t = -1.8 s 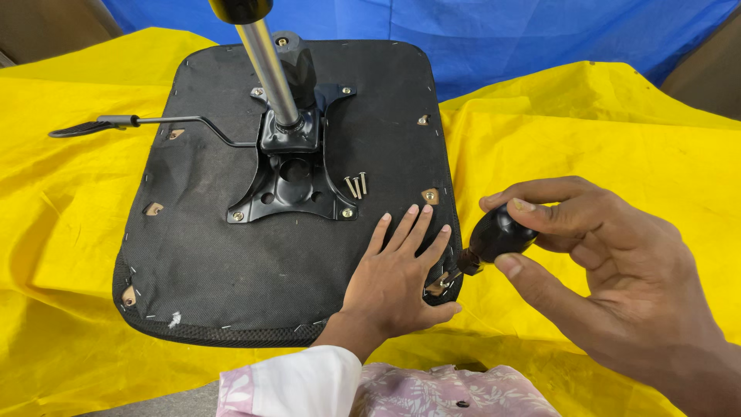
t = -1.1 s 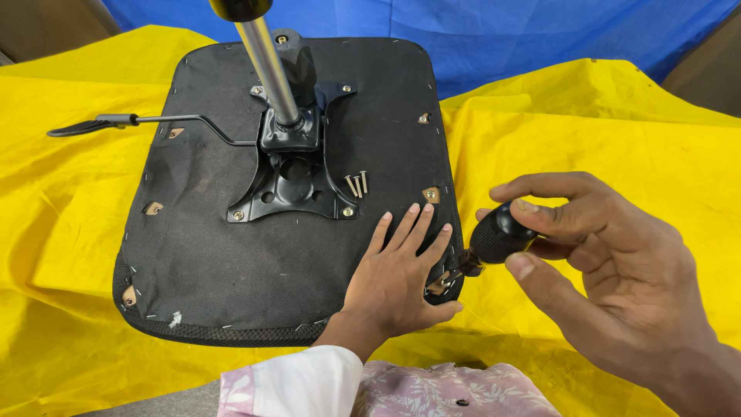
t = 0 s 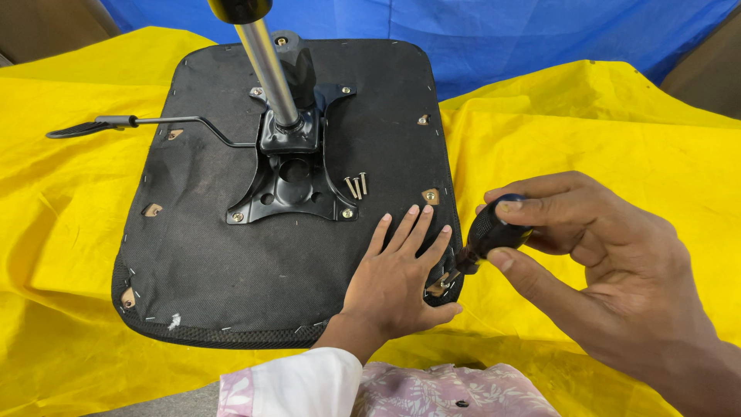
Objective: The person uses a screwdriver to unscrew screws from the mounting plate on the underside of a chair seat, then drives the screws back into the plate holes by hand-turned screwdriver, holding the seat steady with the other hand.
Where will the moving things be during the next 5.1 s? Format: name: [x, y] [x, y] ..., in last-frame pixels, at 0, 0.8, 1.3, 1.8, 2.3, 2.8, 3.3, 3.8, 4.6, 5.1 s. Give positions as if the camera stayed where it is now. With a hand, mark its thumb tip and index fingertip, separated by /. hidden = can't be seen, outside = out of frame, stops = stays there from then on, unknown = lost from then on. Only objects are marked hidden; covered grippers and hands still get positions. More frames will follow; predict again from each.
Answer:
right hand: [508, 261]/[508, 214] [525, 257]/[515, 214] [524, 252]/[514, 206] [518, 252]/[523, 208] [532, 259]/[527, 205] [533, 264]/[523, 209] [522, 268]/[521, 227] [529, 275]/[522, 229] [532, 266]/[526, 228] [532, 263]/[521, 218]

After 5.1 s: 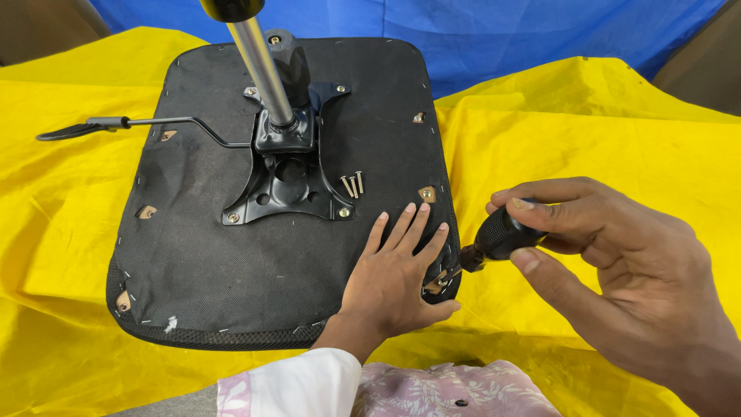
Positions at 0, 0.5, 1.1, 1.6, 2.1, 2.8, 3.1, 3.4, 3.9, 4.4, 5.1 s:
black-handled screwdriver: [485, 248] [485, 248] [485, 251] [485, 251] [487, 258] [484, 264] [489, 264] [481, 263] [478, 267] [477, 269] [490, 253]
silver screw: [443, 281] [443, 281] [444, 282] [444, 282] [442, 282] [445, 284] [445, 285] [443, 285] [443, 285] [445, 288] [459, 292]
left hand: [453, 309]/[442, 227] [454, 309]/[441, 227] [457, 309]/[443, 229] [455, 310]/[443, 229] [455, 310]/[443, 229] [455, 309]/[444, 230] [455, 309]/[443, 231] [454, 310]/[442, 230] [458, 301]/[446, 239] [444, 297]/[439, 293] [453, 300]/[451, 255]
right hand: [529, 260]/[518, 215] [528, 254]/[516, 210] [531, 259]/[524, 222] [529, 261]/[520, 218] [526, 276]/[523, 233] [532, 285]/[486, 254] [538, 276]/[494, 263] [533, 279]/[508, 263] [530, 276]/[518, 261] [553, 261]/[530, 251] [568, 267]/[536, 262]

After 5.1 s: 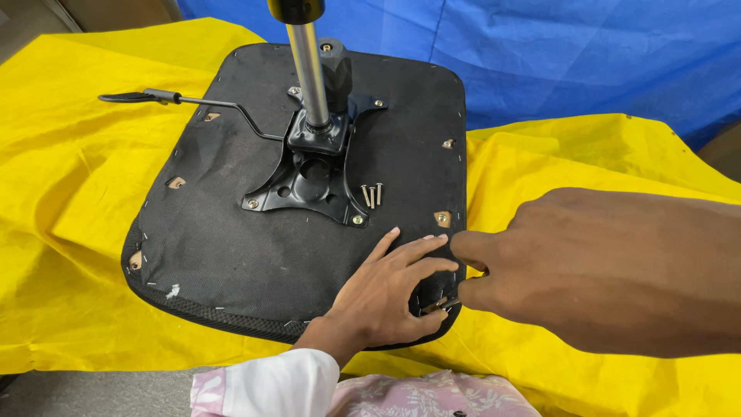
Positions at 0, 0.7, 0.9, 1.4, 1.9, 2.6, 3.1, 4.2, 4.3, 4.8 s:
black-handled screwdriver: [479, 276] [480, 302] [479, 298] [483, 295] [484, 284] [477, 286] [478, 280] [470, 272] [466, 270] [467, 264]
silver screw: [442, 308] [448, 315] [450, 312] [449, 308] [441, 303] [436, 303] [436, 297] [432, 296] stops
left hand: [441, 319]/[447, 274] [447, 332]/[419, 242] [448, 331]/[420, 240] [443, 315]/[420, 241] [439, 312]/[417, 240] [438, 307]/[417, 237] [435, 303]/[419, 234] [431, 299]/[415, 231] stops
right hand: [553, 303]/[523, 293] [545, 301]/[520, 293] [533, 305]/[537, 293] [543, 288]/[520, 281] [536, 295]/[525, 278] [516, 306]/[504, 288] [508, 298]/[514, 284] [517, 276]/[478, 262] [501, 282]/[478, 266] [513, 258]/[471, 256]

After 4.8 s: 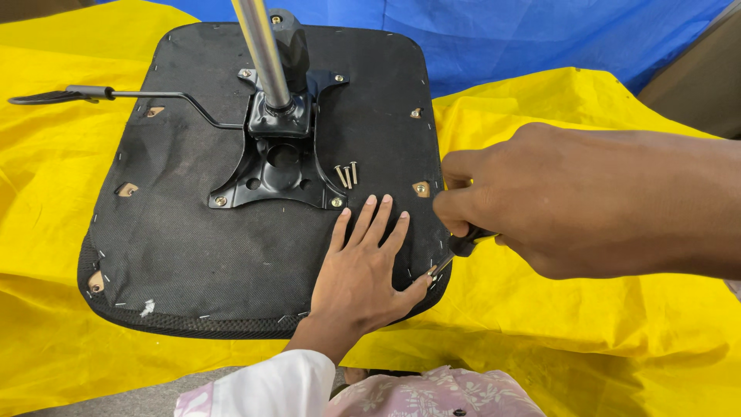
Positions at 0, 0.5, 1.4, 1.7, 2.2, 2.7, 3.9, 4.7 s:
left hand: [427, 279]/[401, 211] [436, 289]/[402, 214] [436, 296]/[401, 216] [430, 280]/[402, 214] stops
right hand: [511, 230]/[468, 234] [482, 260]/[470, 234] [501, 245]/[471, 220] [495, 251]/[475, 227] [503, 246]/[492, 239] [508, 252]/[491, 244] [517, 261]/[487, 237] [492, 242]/[485, 238]

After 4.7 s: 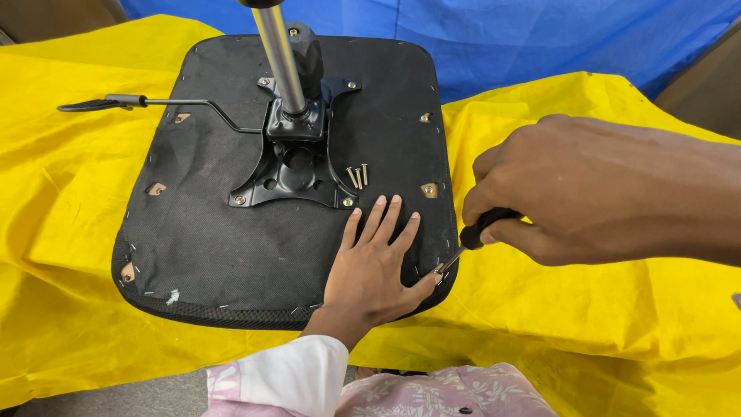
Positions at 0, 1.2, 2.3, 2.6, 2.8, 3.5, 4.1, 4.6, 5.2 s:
left hand: [435, 277]/[413, 213] [450, 296]/[413, 212] [450, 296]/[414, 213] [451, 294]/[414, 212] [450, 295]/[413, 212] [446, 282]/[414, 213] [436, 275]/[415, 213] [436, 275]/[414, 212] [448, 290]/[414, 213]
right hand: [498, 238]/[492, 235] [515, 258]/[486, 239] [496, 265]/[461, 219] [511, 238]/[484, 227] [511, 232]/[517, 230] [500, 226]/[512, 224] [500, 232]/[502, 225] [501, 225]/[504, 207] [495, 242]/[480, 227]

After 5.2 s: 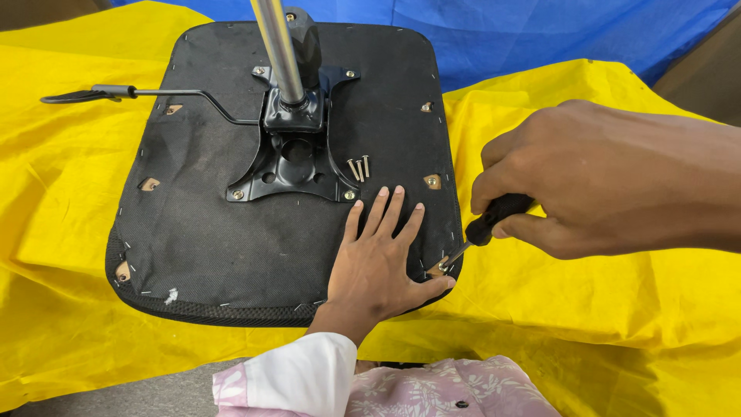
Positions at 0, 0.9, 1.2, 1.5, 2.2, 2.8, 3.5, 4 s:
right hand: [505, 236]/[487, 221] [490, 226]/[508, 213] [513, 242]/[500, 222] [494, 240]/[496, 227] [519, 249]/[507, 225] [496, 245]/[516, 233] [504, 245]/[509, 240] [503, 249]/[528, 231]

